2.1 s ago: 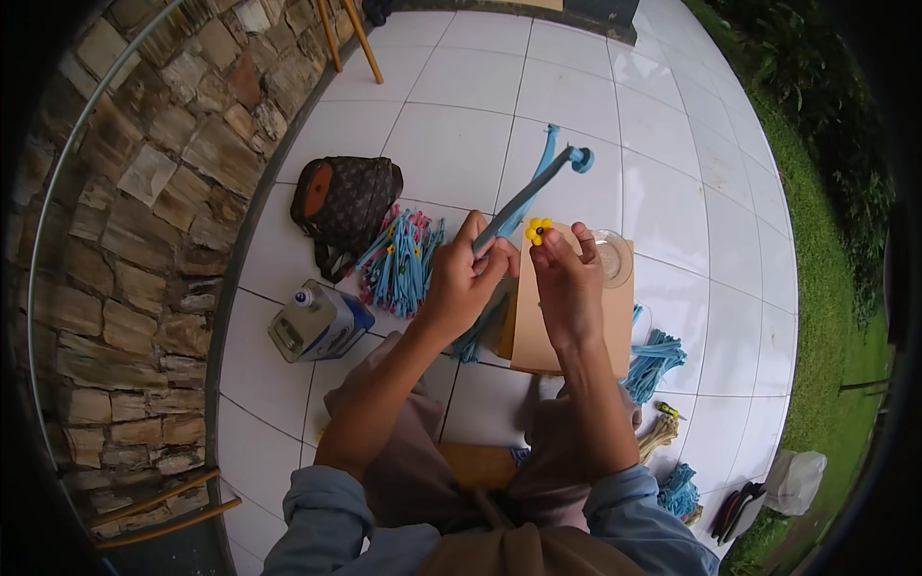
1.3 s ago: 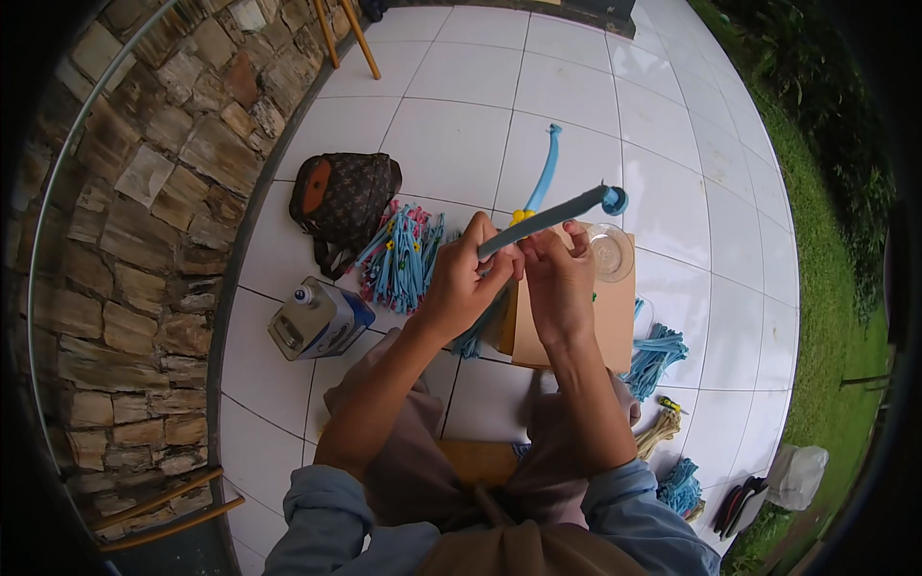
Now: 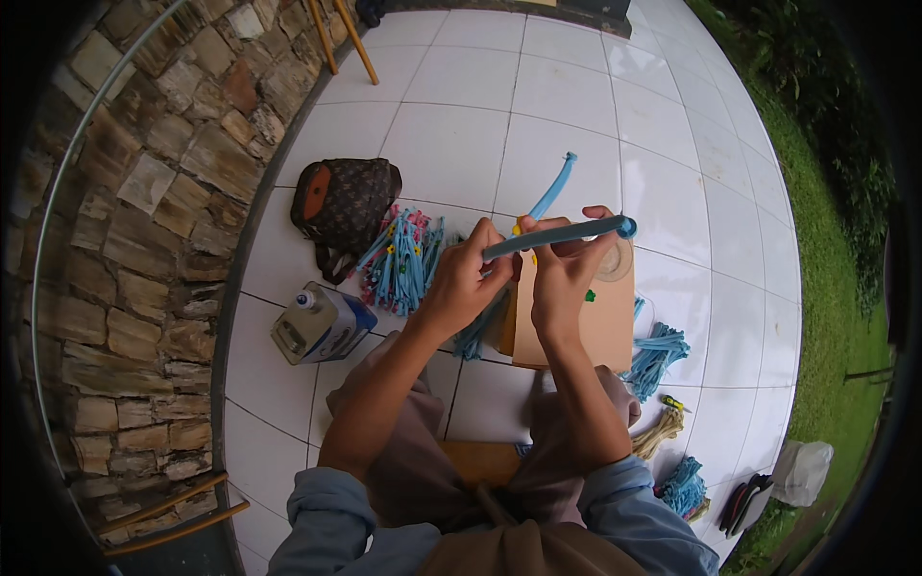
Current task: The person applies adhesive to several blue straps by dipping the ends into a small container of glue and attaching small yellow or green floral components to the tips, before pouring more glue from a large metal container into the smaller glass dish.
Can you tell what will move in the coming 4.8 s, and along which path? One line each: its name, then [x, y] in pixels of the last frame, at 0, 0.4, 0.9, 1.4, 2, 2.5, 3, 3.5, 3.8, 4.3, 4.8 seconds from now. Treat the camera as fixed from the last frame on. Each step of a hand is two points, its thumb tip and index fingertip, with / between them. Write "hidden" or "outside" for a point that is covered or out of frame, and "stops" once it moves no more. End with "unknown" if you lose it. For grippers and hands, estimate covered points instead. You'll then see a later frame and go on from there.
light blue sandal strap: [507, 246] [450, 234] [451, 285] [403, 235] [460, 257] [441, 263] [427, 251] [452, 247] [449, 239] [498, 252] [493, 240]
yellow plastic flower: [517, 230] [462, 194] [463, 293] hidden hidden hidden hidden hidden hidden hidden hidden
left hand: [510, 254]/[493, 250] [457, 212]/[454, 210] [430, 270]/[445, 230] [429, 242]/[432, 245] [454, 267]/[446, 247] [444, 243]/[460, 258] [429, 219]/[435, 247] [444, 244]/[429, 269] [455, 228]/[444, 253] [504, 245]/[481, 267] [495, 234]/[476, 259]
right hand: [531, 221]/[581, 210] [487, 272]/[496, 220] [467, 270]/[474, 215] [487, 247]/[486, 216] [535, 231]/[522, 209] [572, 216]/[555, 199] [490, 287]/[470, 258] [561, 227]/[565, 209] [562, 269]/[565, 243] [542, 309]/[542, 273] [546, 297]/[546, 265]

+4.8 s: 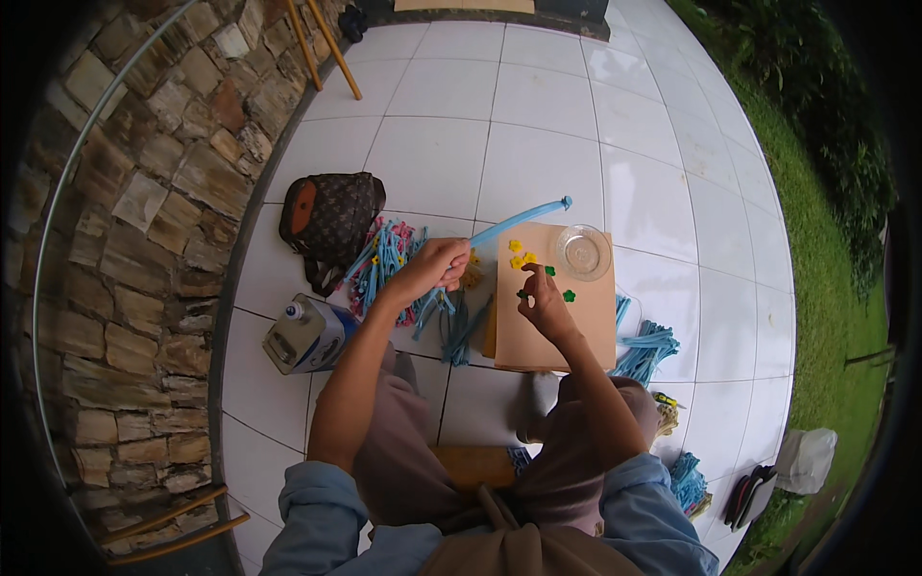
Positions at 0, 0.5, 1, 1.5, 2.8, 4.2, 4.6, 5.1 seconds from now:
light blue sandal strap: [467, 246] [482, 258] [474, 250] [497, 251] [511, 257] [517, 254] [491, 251] [430, 266]
green plastic flower: [521, 294] [511, 286] [505, 275] [541, 250] [512, 246] [514, 251] [474, 246] [437, 241]
left hand: [469, 241]/[451, 265] [512, 274]/[484, 276] [504, 271]/[476, 266] [494, 251]/[506, 271] [505, 255]/[514, 271] [511, 262]/[510, 270] [476, 250]/[481, 272] [415, 280]/[416, 261]
right hand: [527, 301]/[525, 270] [522, 295]/[534, 265] [514, 293]/[514, 281] [558, 258]/[587, 236] [532, 254]/[571, 245] [526, 237]/[580, 214] [490, 247]/[546, 212] [462, 231]/[496, 210]

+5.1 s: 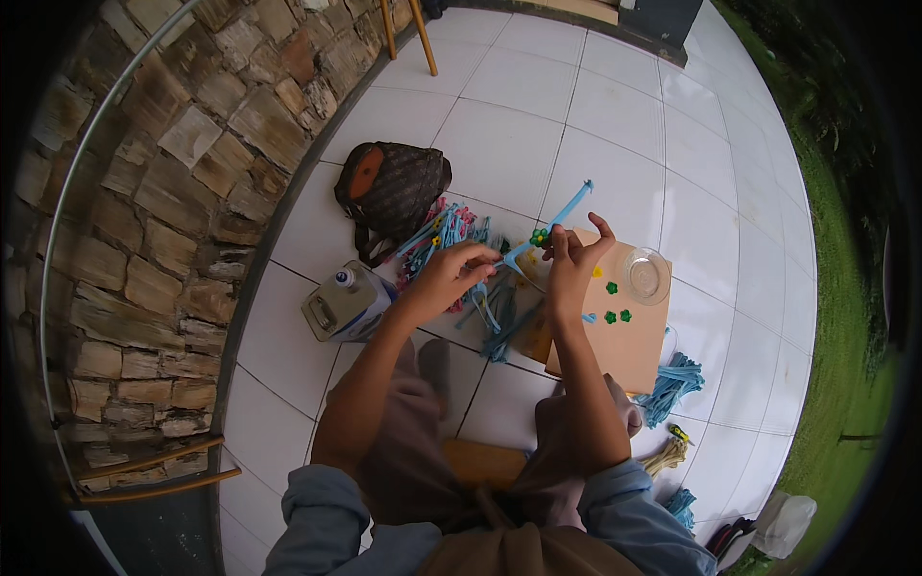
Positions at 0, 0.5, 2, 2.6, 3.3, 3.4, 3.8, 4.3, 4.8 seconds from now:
light blue sandal strap: [511, 259] [450, 254] hidden hidden hidden hidden hidden hidden hidden
light blue sandal strap: hidden hidden [506, 303] [543, 224] [549, 227] [545, 228] [524, 234] [519, 229] [515, 241]
left hand: [496, 270]/[497, 251] [447, 214]/[446, 212] [497, 312]/[496, 311] [486, 269]/[460, 234] [547, 239]/[554, 222] [543, 236]/[549, 221] [524, 237]/[516, 224] [523, 219]/[526, 219] [525, 251]/[504, 238]
right hand: [551, 231]/[585, 217] [437, 270]/[463, 237] [503, 310]/[523, 295] [565, 255]/[594, 213] [610, 243]/[652, 208] [621, 238]/[664, 209] [608, 254]/[638, 213] [632, 247]/[676, 213] [626, 258]/[673, 219]

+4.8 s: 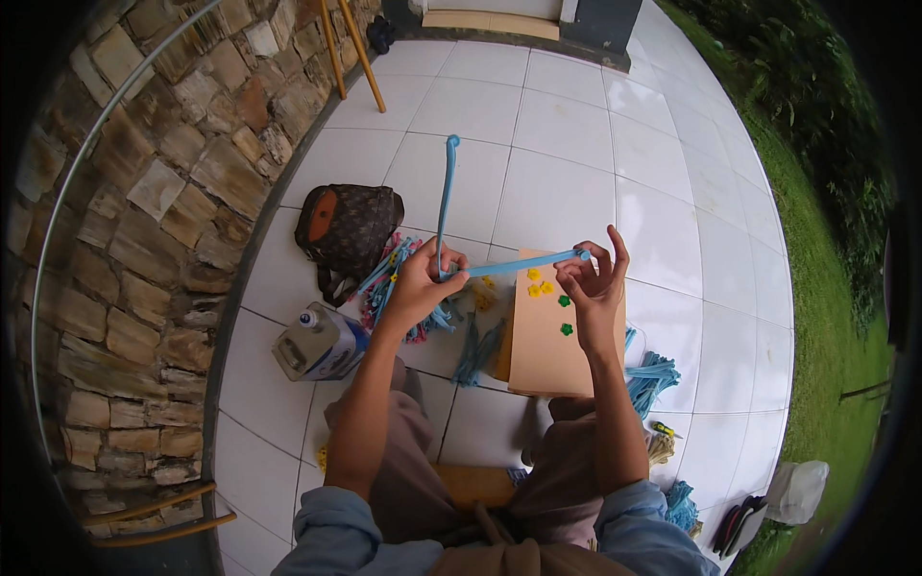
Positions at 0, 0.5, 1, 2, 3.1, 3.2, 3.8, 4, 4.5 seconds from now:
light blue sandal strap: [454, 269] [493, 278] [483, 257] [492, 261] [496, 263] [495, 263] [506, 266] stops
yellow plastic flower: [534, 291] [534, 291] [534, 291] [526, 288] [551, 263] [550, 264] [531, 264] [526, 268] [527, 259]
left hand: [466, 276]/[445, 267] [496, 282]/[482, 277] [488, 263]/[476, 262] [516, 273]/[487, 271] [515, 268]/[500, 273] [515, 268]/[501, 273] [517, 272]/[499, 282] [517, 273]/[497, 283] [517, 280]/[497, 288]
right hand: [562, 271]/[609, 226] [590, 298]/[627, 263] [552, 316]/[555, 293] [528, 301]/[544, 259] [557, 270]/[579, 255] [557, 270]/[578, 257] [541, 265]/[567, 261] stops

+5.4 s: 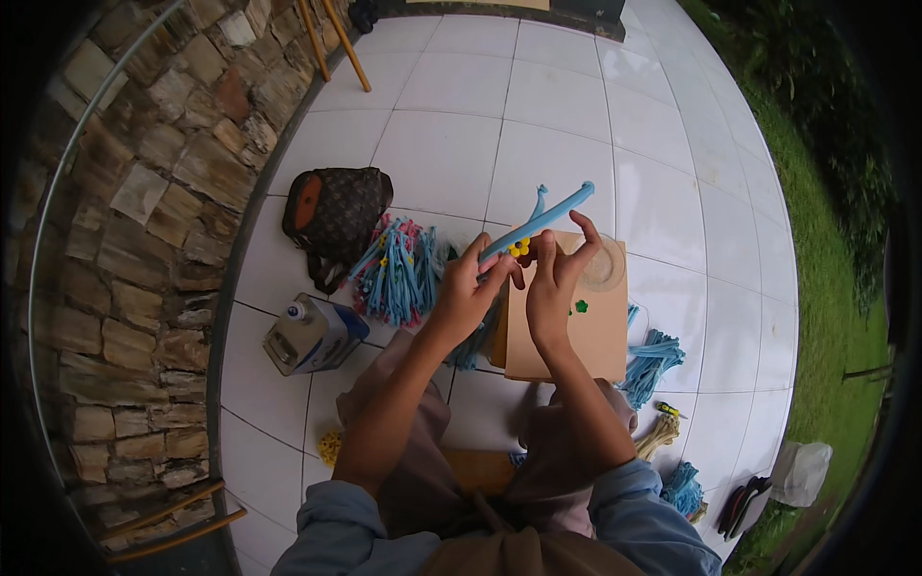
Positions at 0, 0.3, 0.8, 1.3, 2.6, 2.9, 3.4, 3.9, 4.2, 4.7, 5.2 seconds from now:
light blue sandal strap: [497, 248] [448, 257] [452, 298] [453, 285] [483, 269] [484, 265] [500, 270] [493, 266] [492, 265] [515, 272] [520, 273]
yellow plastic flower: [519, 248] [439, 208] hidden hidden [463, 353] [480, 343] [476, 342] [471, 344] [479, 346] hidden hidden
green plastic flower: [571, 311] [571, 311] [571, 311] [571, 311] [571, 311] [563, 313] [555, 298] [540, 299] [541, 294] [561, 280] [526, 269]
left hand: [509, 259]/[497, 262] [434, 215]/[445, 223] [434, 299]/[447, 269] [431, 293]/[445, 269] [506, 251]/[505, 274] [514, 250]/[507, 272] [540, 281]/[515, 281] [532, 284]/[507, 277] [532, 277]/[507, 276] [515, 275]/[517, 299] [512, 280]/[515, 299]
right hand: [541, 238]/[572, 216] [483, 292]/[487, 248] [457, 281]/[445, 251] [480, 305]/[475, 261] [572, 319]/[572, 301] [566, 319]/[567, 297] [552, 304]/[577, 284] [540, 310]/[567, 290] [542, 301]/[561, 295] [570, 285]/[600, 253] [541, 275]/[572, 253]

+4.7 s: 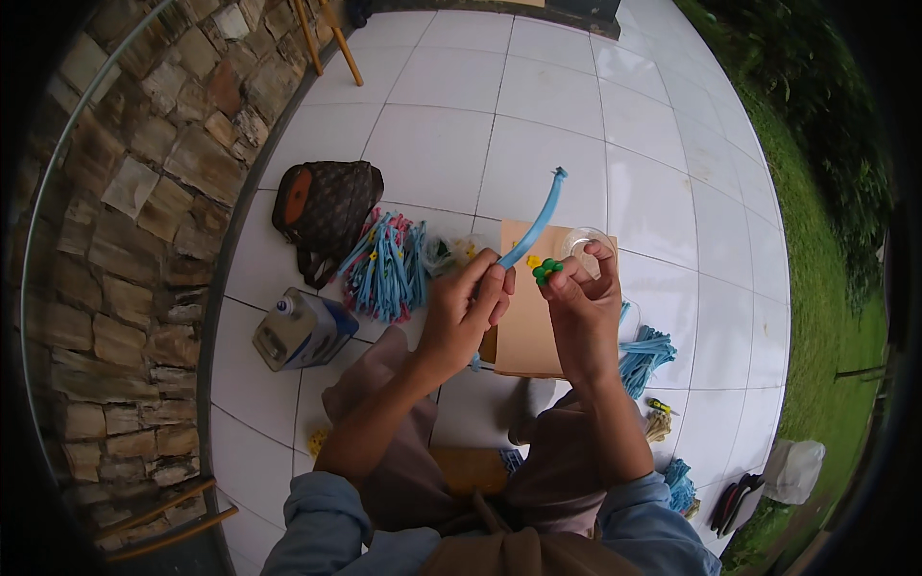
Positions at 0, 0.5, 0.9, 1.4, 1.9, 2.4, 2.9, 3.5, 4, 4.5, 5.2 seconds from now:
light blue sandal strap: [501, 265] [493, 264] [499, 266] [501, 264] [513, 262] [465, 269] [314, 299] [352, 256] [367, 242] [367, 242] hidden
green plastic flower: [546, 269] [511, 259] [511, 259] [506, 255] [509, 265] [494, 246] hidden hidden hidden hidden hidden
light blue sandal strap: hidden hidden hidden hidden hidden hidden hidden hidden hidden [463, 318] [466, 258]
left hand: [500, 267]/[502, 291] [497, 272]/[500, 291] [501, 273]/[500, 292] [498, 271]/[498, 286] [504, 271]/[500, 287] [458, 273]/[455, 253] [344, 260]/[328, 217] [367, 249]/[344, 230] [435, 313]/[434, 306] [454, 322]/[455, 318] [449, 249]/[450, 245]
right hand: [557, 276]/[586, 244] [527, 266]/[559, 245] [524, 263]/[564, 246] [518, 259]/[551, 235] [517, 251]/[571, 222] [534, 221]/[546, 206] [337, 310]/[344, 264] [377, 269]/[389, 258] [458, 309]/[460, 302] [452, 322]/[458, 320] [472, 228]/[479, 204]

